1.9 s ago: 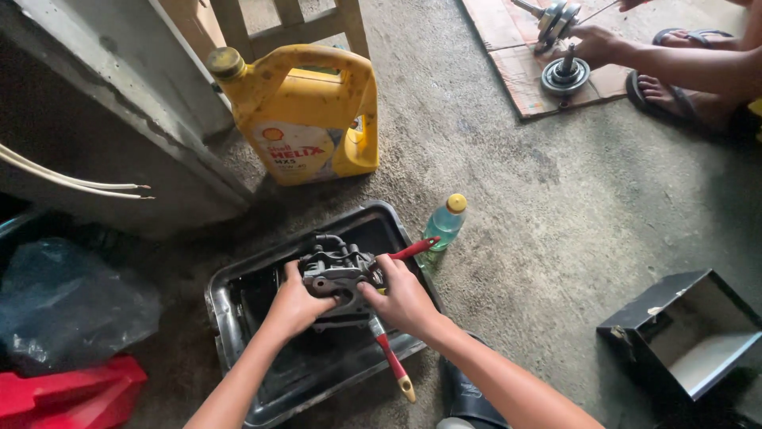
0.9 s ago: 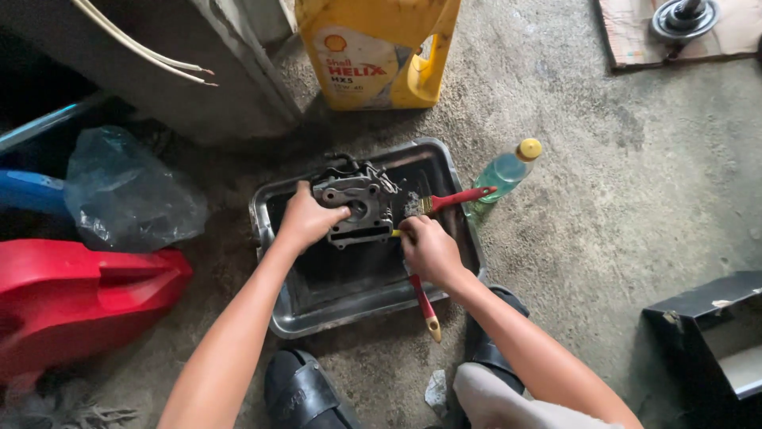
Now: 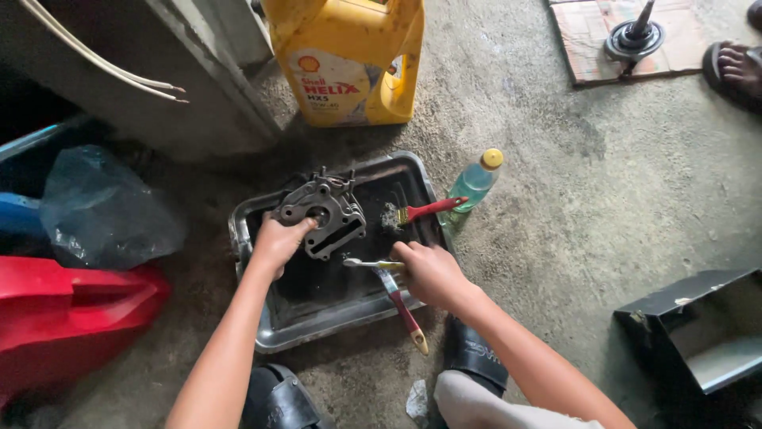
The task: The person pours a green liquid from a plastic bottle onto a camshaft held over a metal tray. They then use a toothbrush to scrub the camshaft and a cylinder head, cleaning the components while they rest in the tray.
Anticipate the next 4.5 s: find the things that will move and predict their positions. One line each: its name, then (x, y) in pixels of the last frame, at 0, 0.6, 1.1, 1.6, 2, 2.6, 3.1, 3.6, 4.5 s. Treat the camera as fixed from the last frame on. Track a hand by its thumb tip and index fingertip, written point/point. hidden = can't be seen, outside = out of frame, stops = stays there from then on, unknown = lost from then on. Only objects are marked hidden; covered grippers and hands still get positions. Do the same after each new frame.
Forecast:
metal cylinder head: (324, 214) (337, 236) (340, 246) (347, 234) (349, 222) (355, 227) (353, 230) (349, 226) (344, 240)
white and yellow toothbrush: (375, 263) (413, 252) (396, 273) (399, 231) (385, 226) (395, 232) (394, 233) (391, 229) (386, 229)
left hand: (316, 222)/(313, 214) (336, 258)/(295, 235) (344, 275)/(298, 241) (313, 319)/(285, 233) (375, 259)/(340, 203) (377, 258)/(347, 202) (374, 257)/(344, 202) (372, 256)/(341, 198) (348, 273)/(352, 191)
right hand: (405, 275)/(398, 259) (426, 277)/(416, 262) (420, 309)/(408, 287) (415, 257)/(406, 228) (411, 256)/(402, 234) (411, 253)/(402, 232) (415, 253)/(407, 236) (413, 253)/(405, 235) (414, 233)/(395, 217)

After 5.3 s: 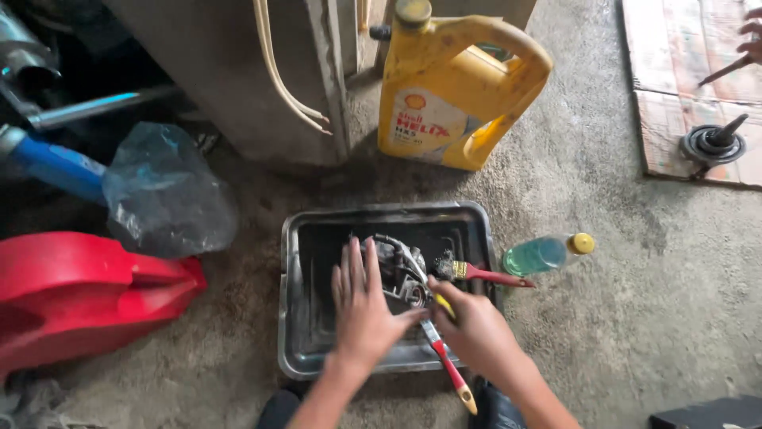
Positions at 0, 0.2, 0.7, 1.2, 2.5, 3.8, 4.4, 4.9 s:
metal cylinder head: (393, 274) (397, 278) (402, 291) (398, 298) (390, 303) (400, 284) (402, 288) (396, 290)
white and yellow toothbrush: (421, 275) (426, 275) (435, 299) (438, 296) (430, 320) (416, 287) (413, 288) (427, 283)
left hand: (429, 320)/(377, 240) (434, 315)/(376, 254) (424, 318)/(372, 259) (397, 336)/(383, 254) (370, 347)/(391, 256) (428, 318)/(373, 259) (427, 319)/(374, 260) (386, 326)/(383, 245)
right hand: (438, 310)/(430, 283) (441, 307)/(435, 280) (460, 331)/(450, 303) (463, 319)/(449, 297) (443, 339)/(438, 321) (440, 343)/(429, 302) (433, 325)/(426, 296) (453, 323)/(438, 291)

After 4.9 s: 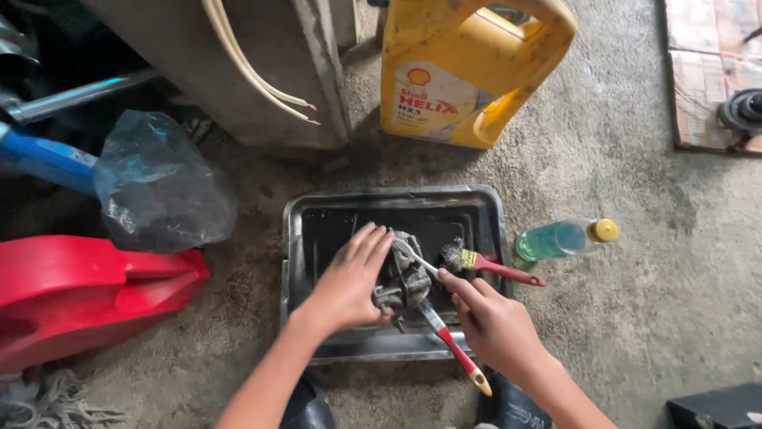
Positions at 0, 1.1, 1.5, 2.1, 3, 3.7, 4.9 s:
metal cylinder head: (399, 276) (393, 274) (394, 275) (396, 277) (388, 269) (379, 277) (383, 271)
white and yellow toothbrush: (431, 268) (452, 266) (445, 261) (432, 302) (434, 258) (415, 272) (461, 299)
red paintbrush with gold handle tip: (451, 343) (451, 343) (451, 343) (451, 343) (451, 343) (451, 343) (462, 362)
left hand: (388, 312)/(385, 229) (380, 311)/(389, 234) (376, 312)/(389, 233) (385, 323)/(379, 235) (417, 302)/(353, 242) (387, 332)/(359, 237) (400, 302)/(361, 243)
right hand: (458, 309)/(443, 277) (480, 301)/(467, 274) (463, 294)/(451, 269) (451, 345)/(447, 317) (456, 302)/(445, 277) (438, 307)/(430, 283) (463, 357)/(454, 325)

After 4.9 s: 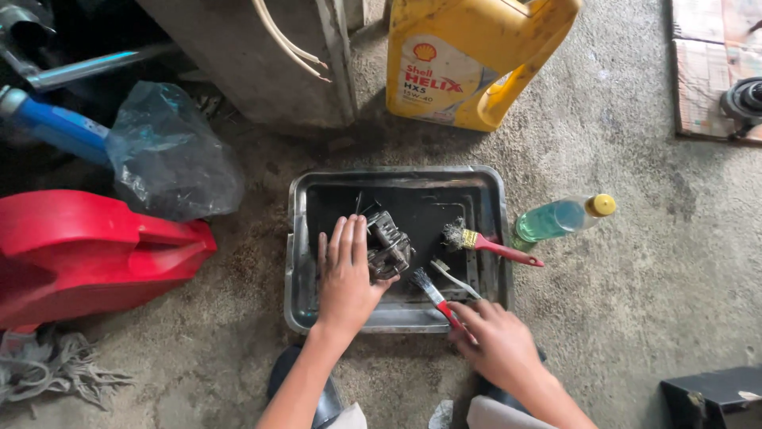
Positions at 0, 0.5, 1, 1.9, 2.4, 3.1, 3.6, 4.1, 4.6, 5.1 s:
metal cylinder head: (380, 247) (367, 255) (371, 250) (424, 253) stops
red paintbrush with gold handle tip: (444, 309) (453, 285) (470, 279) (492, 318) (495, 319) (487, 320) (481, 322) (479, 322) (473, 325) (470, 325)
thin yellow rubber ring: hidden hidden hidden hidden hidden hidden (430, 190) (425, 192) (490, 185) (574, 175)
left hand: (396, 280)/(360, 219) (383, 290)/(324, 226) (384, 280)/(334, 244) (409, 245)/(404, 242) (411, 230)/(408, 229) (416, 218)/(416, 216) (427, 179)/(429, 178) (435, 187)/(438, 176) (450, 175)/(447, 170) (453, 189)/(444, 143)
right hand: (456, 335)/(449, 303) (464, 302)/(451, 288) (453, 279)/(459, 278) (480, 309)/(481, 308) (482, 309)/(481, 308) (473, 312)/(472, 309) (469, 315)/(469, 309) (465, 316)/(466, 309) (462, 316)/(463, 310) (455, 317)/(457, 311)

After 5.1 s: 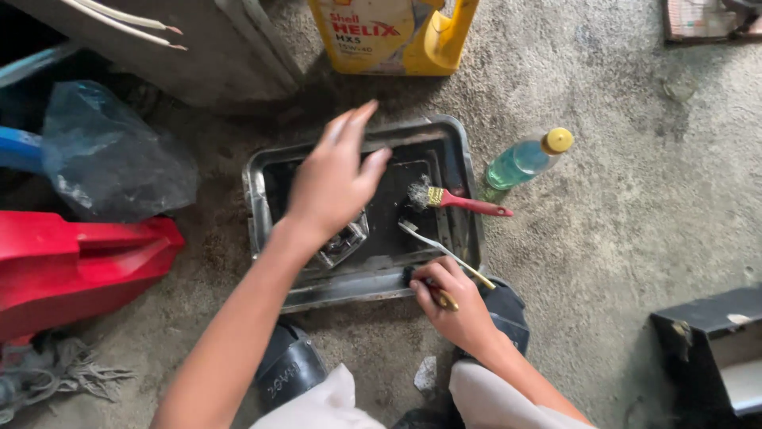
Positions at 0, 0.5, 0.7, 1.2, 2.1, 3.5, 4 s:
metal cylinder head: (342, 236) (342, 236) (310, 218) (291, 221) (304, 224) (305, 221) (311, 220)
red paintbrush with gold handle tip: (433, 288) (427, 245) (414, 224) (412, 211) (411, 200) (341, 208) (335, 211)
thin yellow rubber ring: (496, 128) (612, 98) stops
left hand: (384, 152)/(367, 102) (339, 265)/(291, 196) (343, 262)/(300, 200) (337, 264)/(295, 202) (321, 266)/(300, 194) (348, 250)/(304, 208) (360, 243)/(308, 214)
right hand: (413, 284)/(414, 277) (410, 253)/(413, 243) (398, 229)/(400, 219) (396, 221)/(396, 212) (392, 184)/(394, 191) (317, 210)/(333, 199) (319, 213)/(337, 196)

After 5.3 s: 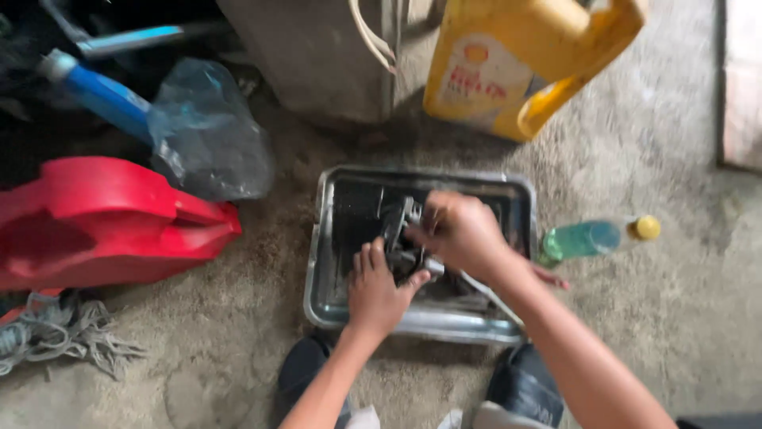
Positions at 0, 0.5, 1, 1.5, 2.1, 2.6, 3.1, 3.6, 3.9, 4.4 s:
metal cylinder head: (408, 238) (410, 256) (413, 261) (417, 259) (418, 264) (418, 265) (403, 257) (407, 262) stops
red paintbrush with gold handle tip: (433, 220) (440, 235) (438, 246) (446, 246) (449, 239) (418, 237) (420, 235) (427, 248) (415, 237) (429, 237)
left hand: (427, 275)/(378, 241) (341, 338)/(352, 252) (377, 282)/(433, 210) (393, 292)/(415, 210) (395, 302)/(398, 213) (395, 301)/(399, 210) (380, 321)/(366, 240) (415, 297)/(397, 211) (413, 289)/(403, 213) (395, 308)/(407, 214)
right hand: (405, 241)/(428, 235) (427, 256)/(430, 239) (425, 271)/(426, 254) (428, 256)/(427, 247) (434, 261)/(433, 257) (410, 263)/(418, 249) (410, 259)/(409, 238) (411, 263)/(413, 246) (410, 264)/(409, 243) (419, 261)/(418, 244)

